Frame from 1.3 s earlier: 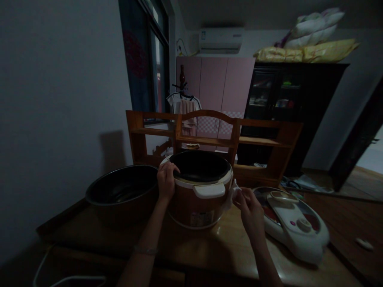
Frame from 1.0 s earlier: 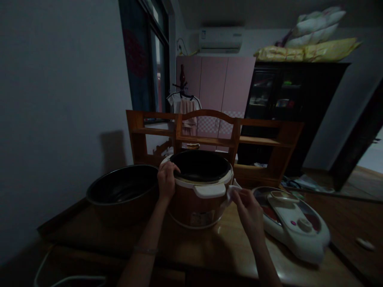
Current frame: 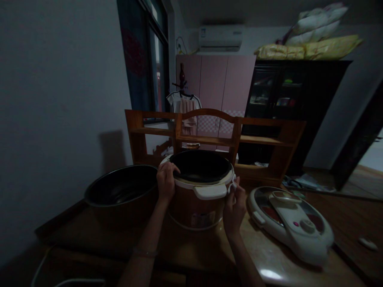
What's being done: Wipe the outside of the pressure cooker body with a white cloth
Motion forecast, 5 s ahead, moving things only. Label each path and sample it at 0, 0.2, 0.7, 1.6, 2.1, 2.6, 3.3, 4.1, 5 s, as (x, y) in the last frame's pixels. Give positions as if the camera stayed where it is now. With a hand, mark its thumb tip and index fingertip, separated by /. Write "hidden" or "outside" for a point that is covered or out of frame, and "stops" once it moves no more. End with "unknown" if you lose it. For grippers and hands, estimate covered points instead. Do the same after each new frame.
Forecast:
white cloth: (232, 185) (232, 184) (232, 186) (223, 206) (231, 178) (231, 182) (229, 183) (223, 203) (232, 185)
right hand: (233, 189)/(233, 181) (233, 187)/(234, 177) (238, 186)/(237, 174) (229, 211)/(227, 192) (233, 187)/(233, 172) (234, 202)/(229, 182) (233, 200)/(229, 182) (231, 212)/(228, 192) (236, 192)/(234, 178)

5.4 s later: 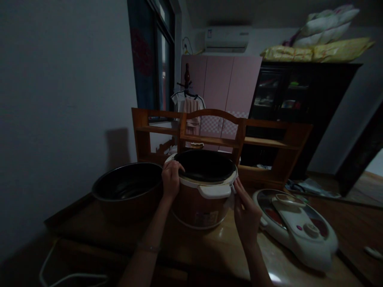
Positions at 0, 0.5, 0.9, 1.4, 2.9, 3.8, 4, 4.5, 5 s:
white cloth: (232, 194) (233, 193) (235, 188) (236, 189) (233, 195) (234, 189) (233, 196) (243, 187) (236, 191)
right hand: (237, 197)/(235, 182) (235, 198)/(236, 184) (238, 193)/(237, 179) (238, 191)/(238, 175) (239, 200)/(237, 183) (240, 196)/(237, 180) (239, 199)/(236, 182) (247, 190)/(248, 176) (237, 196)/(238, 184)

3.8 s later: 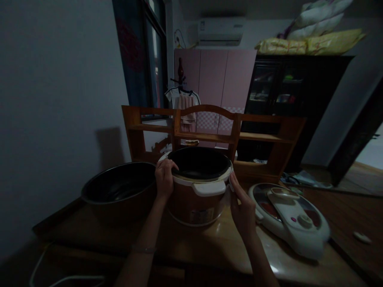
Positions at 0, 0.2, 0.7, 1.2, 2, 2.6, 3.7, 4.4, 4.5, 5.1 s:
white cloth: (229, 185) (228, 192) (238, 182) (232, 186) (225, 211) (215, 222) (201, 233) (228, 215) (229, 207) (223, 209)
right hand: (235, 192)/(232, 175) (234, 195)/(231, 178) (242, 185)/(243, 171) (233, 192)/(234, 180) (227, 213)/(220, 209) (220, 229)/(218, 212) (204, 253)/(206, 223) (234, 222)/(233, 205) (235, 213)/(233, 197) (226, 215)/(225, 201)

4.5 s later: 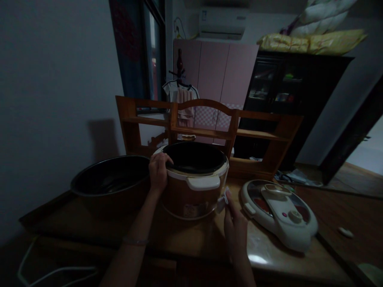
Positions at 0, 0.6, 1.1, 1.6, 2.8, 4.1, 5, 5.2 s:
white cloth: (223, 202) (216, 204) (215, 209) (207, 216) (171, 237) (186, 238) (207, 217) (201, 221)
right hand: (228, 207)/(228, 192) (220, 209)/(219, 195) (217, 213)/(216, 201) (210, 225)/(210, 209) (178, 248)/(179, 227) (193, 246)/(193, 225) (210, 228)/(210, 211) (204, 235)/(204, 215)

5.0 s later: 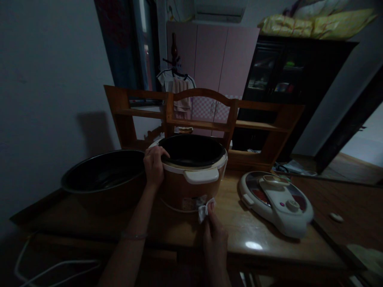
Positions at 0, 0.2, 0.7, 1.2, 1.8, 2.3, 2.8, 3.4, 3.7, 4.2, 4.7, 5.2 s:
white cloth: (206, 210) (200, 213) (191, 219) (173, 229) (235, 196) (219, 196) (217, 200) (211, 206) (208, 209) (205, 211) (204, 212) (208, 189)
right hand: (209, 220)/(209, 203) (203, 227)/(203, 207) (195, 236)/(195, 211) (182, 238)/(179, 216) (241, 199)/(240, 189) (222, 192)/(218, 185) (220, 196)/(217, 189) (216, 205)/(213, 197) (214, 208)/(211, 199) (213, 210)/(210, 199) (215, 210)/(212, 197) (213, 202)/(211, 182)

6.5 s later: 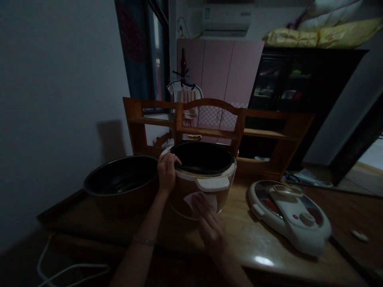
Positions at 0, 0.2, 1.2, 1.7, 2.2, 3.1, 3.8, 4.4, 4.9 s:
white cloth: (199, 203) (237, 203) (197, 186) (202, 189) (213, 196) (226, 184) (210, 189) (192, 201) (229, 194)
right hand: (206, 218)/(195, 204) (236, 217)/(229, 203) (204, 199)/(191, 189) (207, 205)/(195, 201) (223, 210)/(211, 200) (233, 199)/(229, 184) (218, 210)/(210, 192) (198, 214)/(187, 204) (230, 209)/(224, 194)

